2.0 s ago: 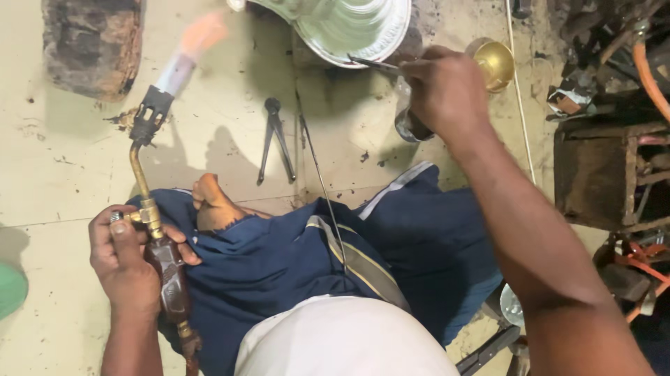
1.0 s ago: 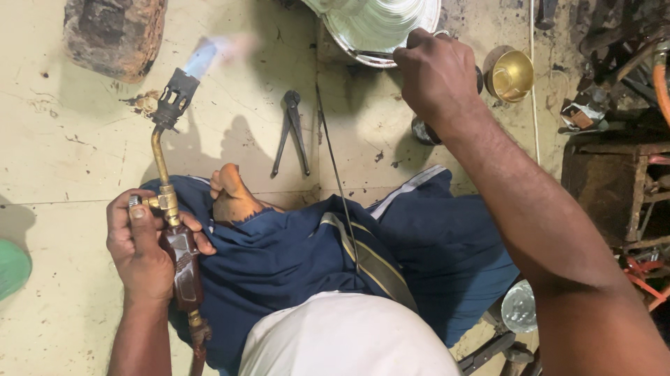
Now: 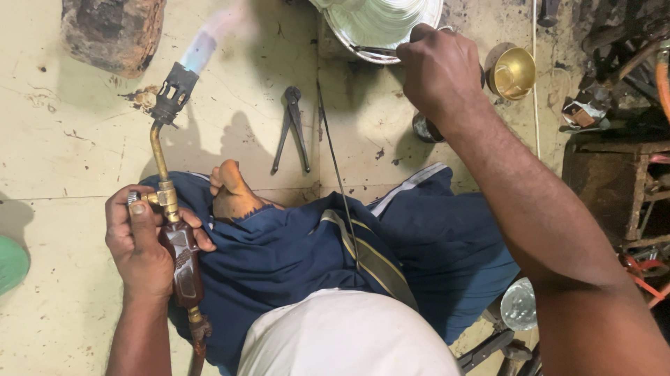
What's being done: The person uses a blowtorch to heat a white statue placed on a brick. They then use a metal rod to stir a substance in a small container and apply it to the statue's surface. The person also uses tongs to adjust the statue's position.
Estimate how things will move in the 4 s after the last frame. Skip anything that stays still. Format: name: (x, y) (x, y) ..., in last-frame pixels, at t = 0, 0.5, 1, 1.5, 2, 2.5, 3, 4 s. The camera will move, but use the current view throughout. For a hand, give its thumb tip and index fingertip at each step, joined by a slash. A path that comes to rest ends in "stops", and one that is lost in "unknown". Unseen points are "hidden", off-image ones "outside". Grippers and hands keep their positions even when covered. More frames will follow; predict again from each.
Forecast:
gas blowtorch: (167, 195) (171, 194) (174, 191) (176, 191) (289, 187) (283, 181) (272, 179) (283, 171)
metal tweezers: (381, 50) (384, 51) (389, 48) (390, 45) (404, 167) (393, 168) (386, 161) (382, 152)
left hand: (137, 200)/(152, 191) (143, 197)/(157, 191) (146, 195)/(159, 188) (146, 195)/(159, 184) (278, 168)/(279, 165) (283, 167)/(275, 169) (272, 165)/(264, 163) (281, 154)/(269, 166)
right hand: (400, 62)/(404, 61) (405, 60)/(407, 61) (403, 62)/(416, 60) (404, 60)/(414, 54) (419, 178)/(414, 169) (411, 183)/(406, 176) (403, 174)/(396, 163) (325, 202)/(333, 188)

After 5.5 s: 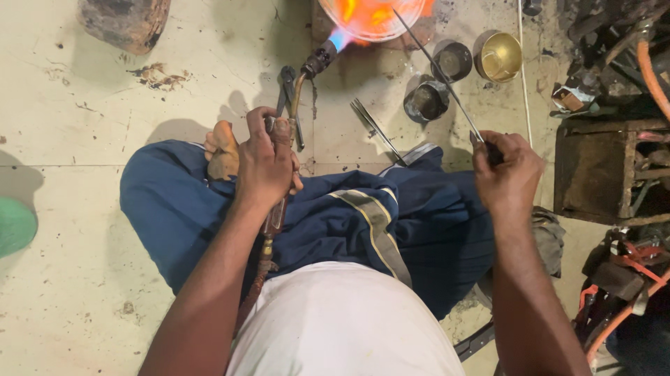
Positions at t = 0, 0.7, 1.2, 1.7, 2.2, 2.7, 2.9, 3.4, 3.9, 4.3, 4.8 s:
gas blowtorch: (287, 132) (288, 130) (290, 126) (292, 121) (293, 116) (293, 113) (292, 112) (289, 112) stops
thin dark metal rod: (444, 81) (427, 72) (426, 65) (426, 60) (438, 47) (435, 58) (429, 58) (424, 62) (421, 57) stops
left hand: (285, 119)/(281, 121) (287, 118)/(282, 120) (288, 115)/(285, 120) (291, 109)/(288, 115) (291, 104)/(288, 111) (293, 101)/(289, 108) (292, 101)/(287, 107) (289, 101)/(284, 106) (282, 97)/(281, 105) stops
right hand: (480, 145)/(483, 133) (484, 112)/(477, 102) (487, 101)/(477, 93) (488, 97)/(478, 89) (496, 95)/(495, 84) (490, 99)/(490, 90) (485, 99)/(484, 88) (477, 97)/(477, 88) (474, 96)/(474, 84) stops

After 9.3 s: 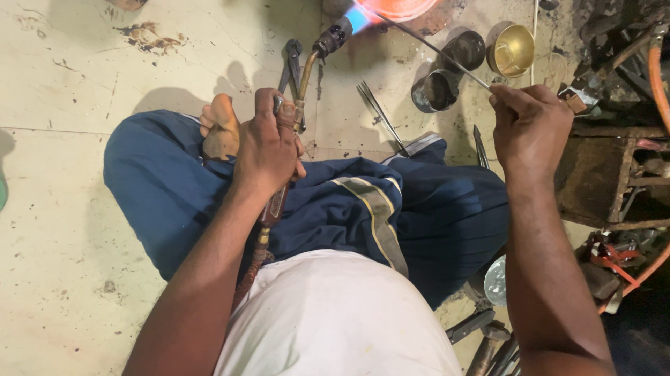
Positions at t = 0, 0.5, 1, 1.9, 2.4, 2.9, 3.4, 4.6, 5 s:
gas blowtorch: (293, 113) (294, 115) (287, 112) (290, 109) (287, 108) (289, 109) (289, 109) (280, 113) (278, 112)
thin dark metal rod: (440, 52) (441, 46) (435, 44) (439, 44) (437, 41) (436, 43) (443, 45) (463, 49) (466, 67)
left hand: (292, 101)/(287, 107) (294, 103)/(289, 108) (287, 98)/(282, 103) (288, 98)/(285, 101) (285, 94)/(282, 100) (286, 97)/(284, 102) (287, 98)/(284, 103) (280, 103)/(276, 107) (277, 99)/(274, 102)
right hand: (498, 99)/(497, 89) (506, 100)/(505, 88) (496, 90)/(492, 79) (501, 89)/(498, 76) (502, 89)/(500, 76) (501, 91)/(499, 79) (504, 96)/(505, 82) (518, 107)/(521, 90) (513, 119)/(517, 102)

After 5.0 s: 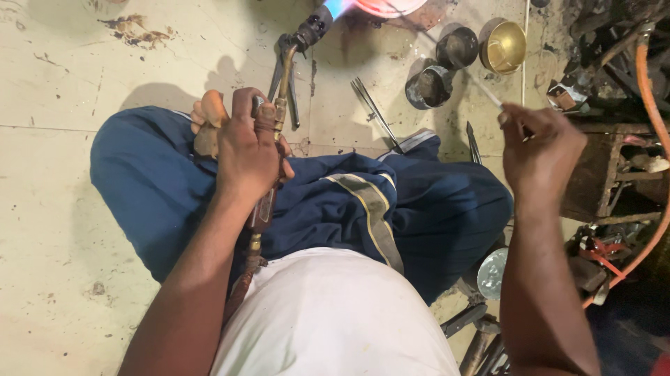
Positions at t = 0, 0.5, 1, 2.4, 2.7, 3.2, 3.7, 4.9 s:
gas blowtorch: (275, 114) (254, 116) (300, 161) (48, 14) (64, 16) (66, 25) stops
thin dark metal rod: (461, 69) (371, 118) hidden (360, 106) (337, 68) (333, 52) stops
black iron tongs: (283, 71) (283, 71) (283, 71) (283, 71) (283, 71) (286, 60) (275, 74) (392, 75)
left hand: (275, 101)/(270, 104) (237, 101)/(243, 95) (309, 179)/(231, 77) (86, 32)/outside (100, 31)/outside (141, 120)/(56, 76) (140, 116)/(81, 69) (148, 122)/(116, 87)
right hand: (507, 121)/(512, 104) (403, 176)/(395, 144) (289, 159)/(265, 116) (386, 165)/(392, 165) (364, 123)/(373, 127) (265, 110)/(280, 86) (281, 115)/(288, 88) (375, 87)/(372, 89)

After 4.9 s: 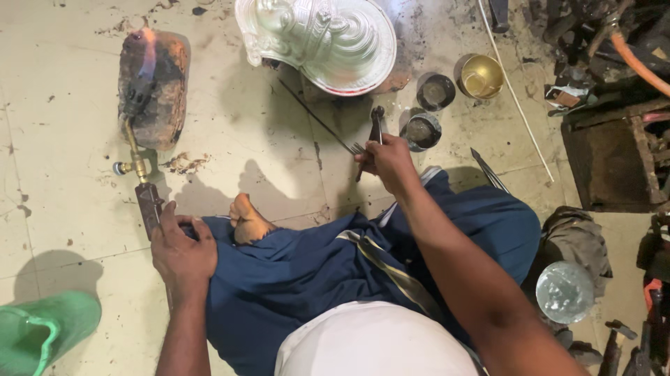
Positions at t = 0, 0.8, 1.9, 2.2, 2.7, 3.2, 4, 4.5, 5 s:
silvery white statue head: (318, 39) (318, 39) (320, 38) (326, 34) (322, 35) (322, 35) (317, 39) (346, 80) (346, 57)
black iron tongs: (375, 133) (374, 111) (380, 111) (397, 97) (360, 144) (225, 80) (239, 65) (320, 160) (367, 140)
right hand: (369, 143)/(367, 145) (364, 118)/(361, 123) (371, 130)/(370, 131) (387, 113)/(388, 113) (357, 148)/(352, 153) (216, 68)/(216, 75) (222, 82)/(222, 89) (323, 182)/(316, 171) (381, 162)/(371, 147)

